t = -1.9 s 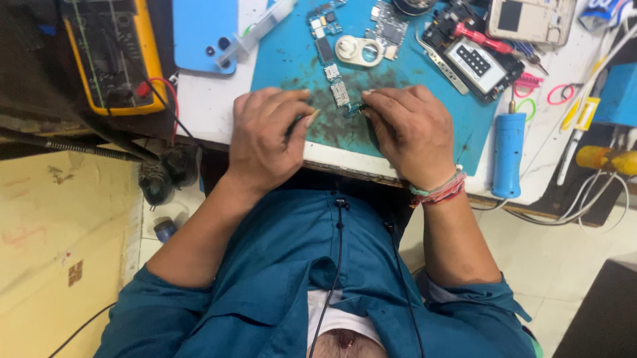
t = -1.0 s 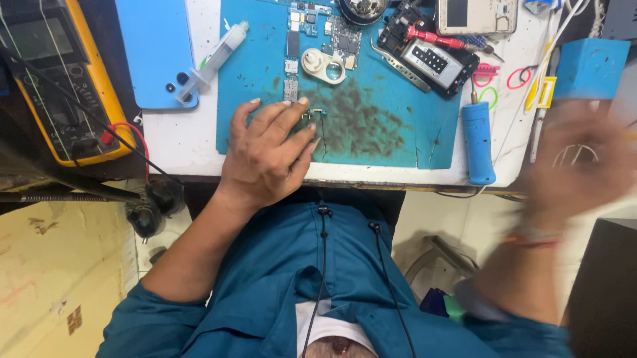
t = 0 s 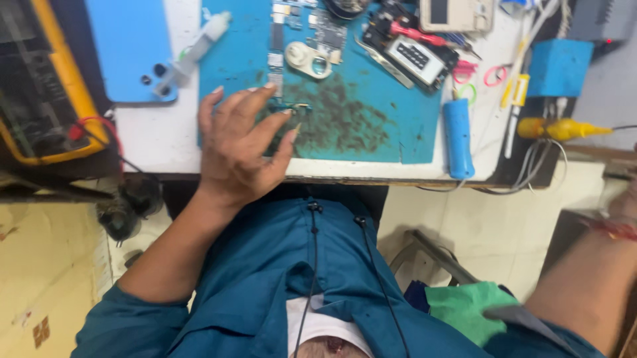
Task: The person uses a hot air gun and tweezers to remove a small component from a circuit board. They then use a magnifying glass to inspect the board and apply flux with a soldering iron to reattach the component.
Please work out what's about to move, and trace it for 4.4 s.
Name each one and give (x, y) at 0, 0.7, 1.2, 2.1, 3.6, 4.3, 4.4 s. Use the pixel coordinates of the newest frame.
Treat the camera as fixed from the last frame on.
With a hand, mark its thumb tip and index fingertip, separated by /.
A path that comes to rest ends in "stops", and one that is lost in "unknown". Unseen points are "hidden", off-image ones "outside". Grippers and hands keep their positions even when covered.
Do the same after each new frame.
green-handled soldering iron: hidden hidden (370, 159) (57, 52) (233, 125) (226, 126) (226, 129)
yellow squeeze bottle: (559, 129) (559, 129) (559, 129) (559, 129) (579, 40) (559, 58) (559, 58)
left hand: (290, 137)/(283, 117) (300, 136)/(296, 117) (391, 164)/(414, 183) (55, 70)/(125, 87) (235, 132)/(272, 147) (237, 138)/(272, 151) (239, 142)/(274, 154)
right hand: (601, 161)/(614, 155) (594, 188)/(613, 182) (387, 221)/(392, 204) (552, 281)/(545, 298) (548, 37)/(621, 27) (577, 90)/(609, 62) (559, 103)/(608, 58)

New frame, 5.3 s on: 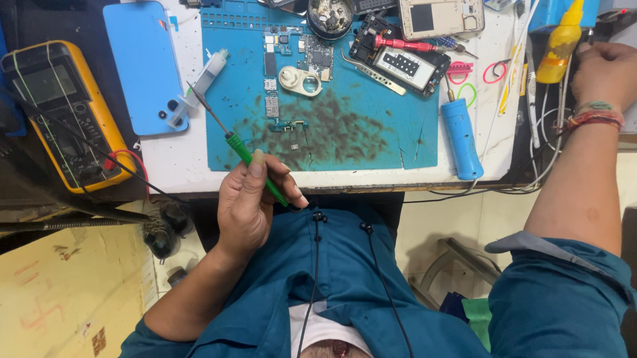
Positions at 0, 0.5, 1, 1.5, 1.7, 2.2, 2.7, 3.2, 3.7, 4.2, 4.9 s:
green-handled soldering iron: (242, 151) (248, 151) (363, 151) hidden hidden hidden hidden hidden hidden hidden hidden
tiny metal charging port component: (295, 146) (295, 146) (295, 146) (295, 146) (295, 146) (295, 146) (295, 146) (288, 145) (331, 132) (339, 136) (339, 136)
left hand: (253, 161)/(284, 172) (260, 162)/(293, 170) (373, 171)/(387, 142) (315, 185)/(324, 173) (308, 189)/(315, 178) (306, 189)/(313, 179) (286, 188)/(290, 174) (203, 193)/(200, 186) outside outside (285, 297)/(272, 287)
right hand: (583, 39)/(600, 36) (597, 21)/(597, 30) (378, 194)/(376, 166) outside (619, 42)/(622, 35) (608, 43)/(613, 34) unknown

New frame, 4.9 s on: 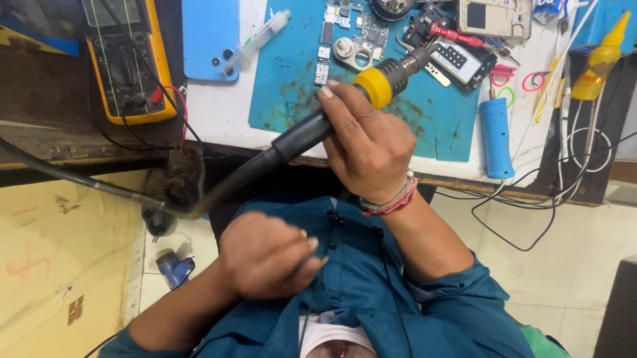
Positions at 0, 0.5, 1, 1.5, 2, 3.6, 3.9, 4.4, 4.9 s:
black and yellow hot air gun: (343, 107) (219, 111) (317, 40) (305, 25) (303, 29) (260, 14) (264, 16) hidden hidden
metal tweezers: (432, 69) (432, 69) (418, 54) (470, 88) (458, 115) (499, 84) (503, 88) (454, 103) (389, 116)
tiny metal charging port component: (384, 101) (384, 101) (384, 101) (384, 101) (384, 101) (493, 50) (502, 52) (399, 77) (337, 90)
left hand: (319, 240)/(309, 226) (181, 131)/(173, 114) outside outside outside outside outside unknown
right hand: (327, 127)/(317, 90) (411, 94)/(416, 85) (429, 69)/(438, 68) (466, 79)/(473, 81) (437, 111)/(445, 98) (507, 85)/(497, 86) (514, 87)/(501, 86) (446, 96)/(447, 87) (368, 112)/(372, 102)

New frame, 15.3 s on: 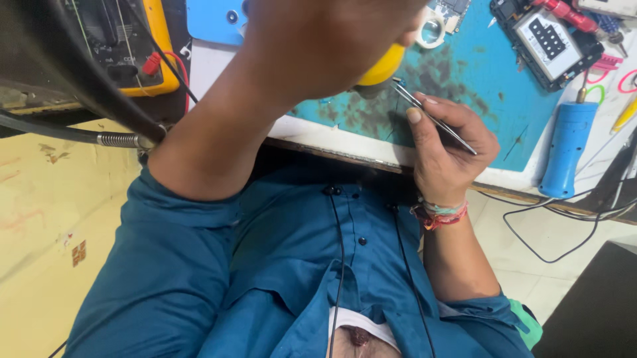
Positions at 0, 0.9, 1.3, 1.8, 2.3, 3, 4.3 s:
black and yellow hot air gun: (376, 62) (270, 89) (185, 81) (191, 77) (201, 67) (285, 54) (344, 13)
metal tweezers: (435, 118) (434, 127) (428, 135) (435, 125) (436, 126) (439, 116) (431, 129)
tiny metal charging port component: (394, 84) (383, 99) (380, 99) (380, 99) (380, 99) (380, 83) hidden
left hand: (385, 20)/(397, 12) (281, 33)/(300, 75) (274, 59)/(276, 78) (294, 59)/(292, 83) (305, 48)/(308, 83) (328, 61)/(342, 74) (426, 12)/(433, 16)
right hand: (414, 112)/(426, 104) (414, 118)/(426, 111) (407, 124)/(421, 118) (410, 123)/(424, 110) (410, 124)/(422, 110) (415, 115)/(427, 105) (410, 120)/(420, 119)

